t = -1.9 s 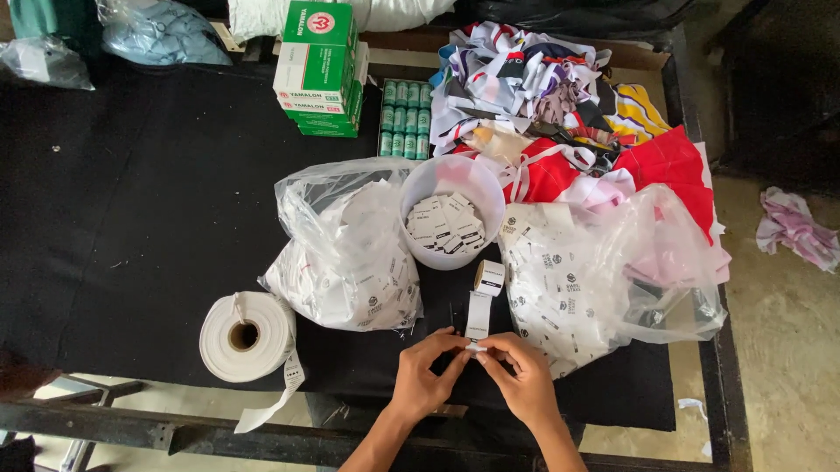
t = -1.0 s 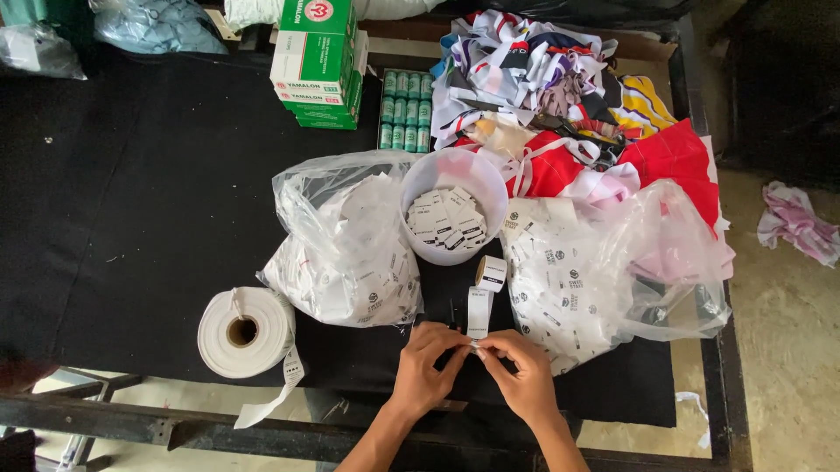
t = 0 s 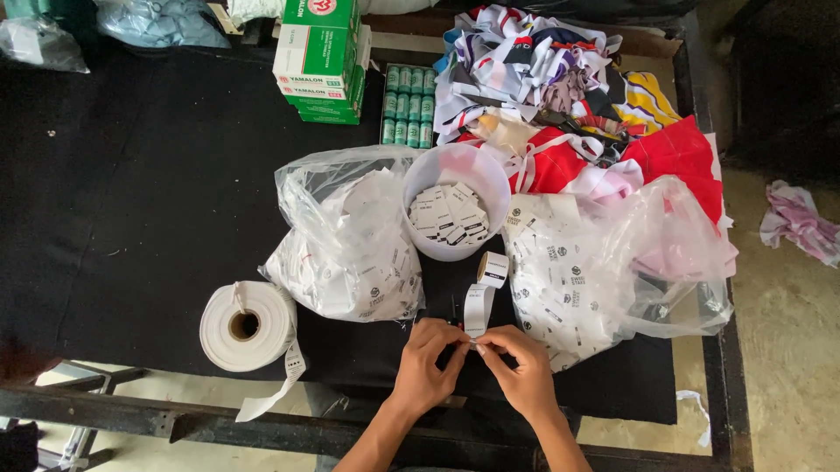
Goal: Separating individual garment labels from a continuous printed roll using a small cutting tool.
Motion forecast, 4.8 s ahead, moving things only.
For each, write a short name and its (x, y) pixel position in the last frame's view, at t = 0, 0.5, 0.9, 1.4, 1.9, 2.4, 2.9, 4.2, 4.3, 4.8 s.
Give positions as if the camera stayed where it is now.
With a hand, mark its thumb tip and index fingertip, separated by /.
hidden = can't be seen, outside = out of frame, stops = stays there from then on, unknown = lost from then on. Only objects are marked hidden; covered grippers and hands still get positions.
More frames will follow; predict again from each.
single white garment label: (476, 308) (475, 310) (471, 308) (470, 308) (462, 312) (476, 316) (479, 322) stops

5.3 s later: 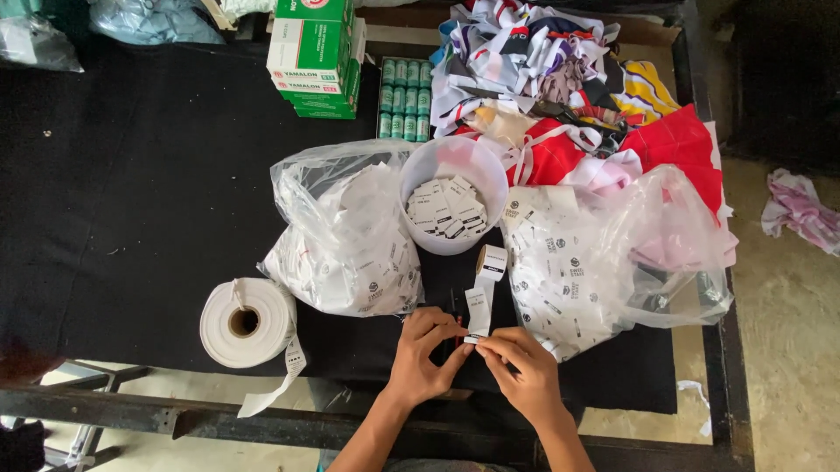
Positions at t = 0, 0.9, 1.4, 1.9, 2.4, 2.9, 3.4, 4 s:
thread snips with red and green handles: (455, 312) (456, 351) (481, 349) (503, 359) (502, 346) (501, 343) stops
single white garment label: (478, 312) (468, 298) (470, 299) (477, 300) (473, 300) (476, 302) stops
left hand: (471, 345)/(467, 336) (458, 329)/(461, 319) (467, 334)/(467, 330) (467, 336)/(468, 336) (469, 331)/(472, 329) (473, 332)/(473, 330) stops
right hand: (480, 352)/(478, 341) (452, 387)/(446, 362) (474, 364)/(486, 342) (507, 361)/(498, 354) (496, 352)/(485, 337) (499, 346)/(486, 346) stops

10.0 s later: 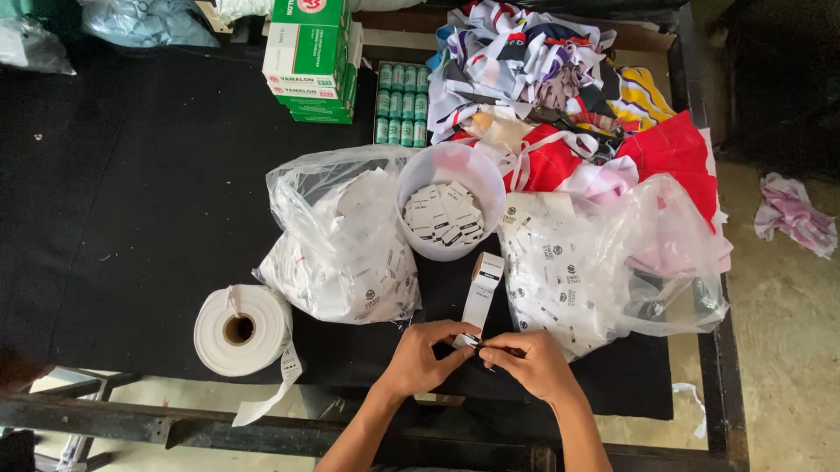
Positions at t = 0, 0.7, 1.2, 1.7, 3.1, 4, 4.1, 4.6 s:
right hand: (480, 353)/(474, 354) (479, 352)/(474, 353) (479, 353)/(475, 357) (479, 353)/(476, 358) (477, 352)/(474, 354) (480, 351)/(500, 352) stops

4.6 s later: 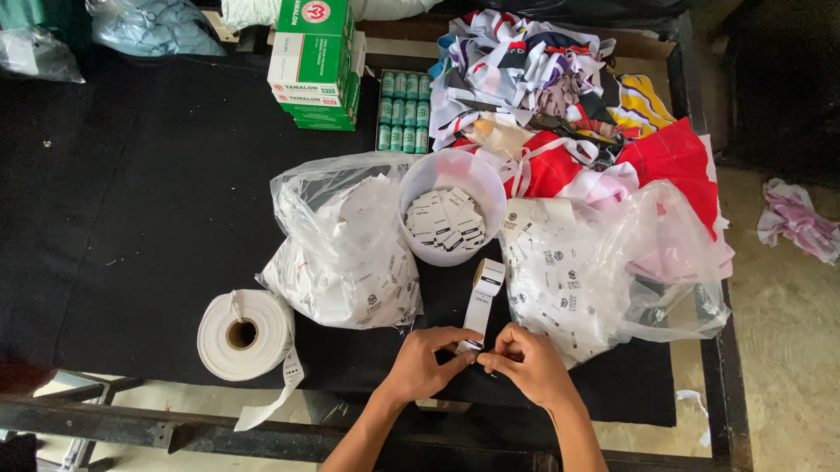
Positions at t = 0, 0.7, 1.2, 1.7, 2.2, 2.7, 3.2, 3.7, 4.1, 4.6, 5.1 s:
thread snips with red and green handles: (488, 355) (488, 356) (487, 355) (486, 355) (485, 355) (485, 354) (483, 355) (497, 361) (506, 361) (506, 363) hidden
single white garment label: (478, 315) (478, 315) (478, 315) (478, 315) (478, 315) (478, 315) (477, 315) (472, 317) (470, 313) (456, 316) (471, 347)
left hand: (475, 355)/(481, 338) (475, 356)/(481, 338) (474, 356)/(481, 338) (473, 355)/(482, 336) (474, 356)/(482, 338) (476, 357)/(483, 338) (474, 358)/(484, 339) (472, 354)/(476, 318) (470, 349)/(481, 330) (460, 349)/(465, 332) (469, 368)/(483, 362)
right hand: (480, 358)/(503, 360) (478, 358)/(500, 361) (478, 358)/(500, 361) (475, 356)/(497, 361) (475, 357)/(497, 360) (474, 357)/(496, 360) (472, 357)/(493, 360) (484, 368)/(497, 359) (498, 370)/(502, 342) (493, 371)/(502, 342) (489, 341)/(469, 351)

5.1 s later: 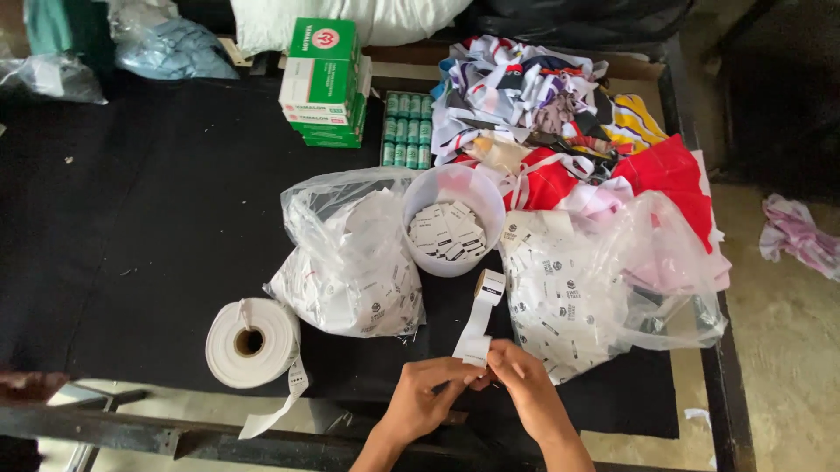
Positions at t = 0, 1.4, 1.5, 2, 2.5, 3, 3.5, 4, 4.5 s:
small roll of printed labels: (490, 287) (490, 287) (490, 287) (490, 287) (489, 289) (490, 279) (492, 273) (497, 261) (498, 258)
left hand: (471, 374)/(484, 368) (446, 340)/(454, 329) (447, 345)/(455, 331) (440, 355)/(455, 345) (452, 396)/(469, 388) (468, 387)/(474, 389) (469, 382)/(474, 382) stops
right hand: (490, 349)/(471, 359) (453, 227)/(454, 230) (456, 232)/(452, 244) (500, 266)/(496, 259) (494, 300)/(505, 269) (494, 281)/(501, 252) (499, 290)/(504, 252) (504, 282)/(507, 260) (512, 274)/(507, 277)

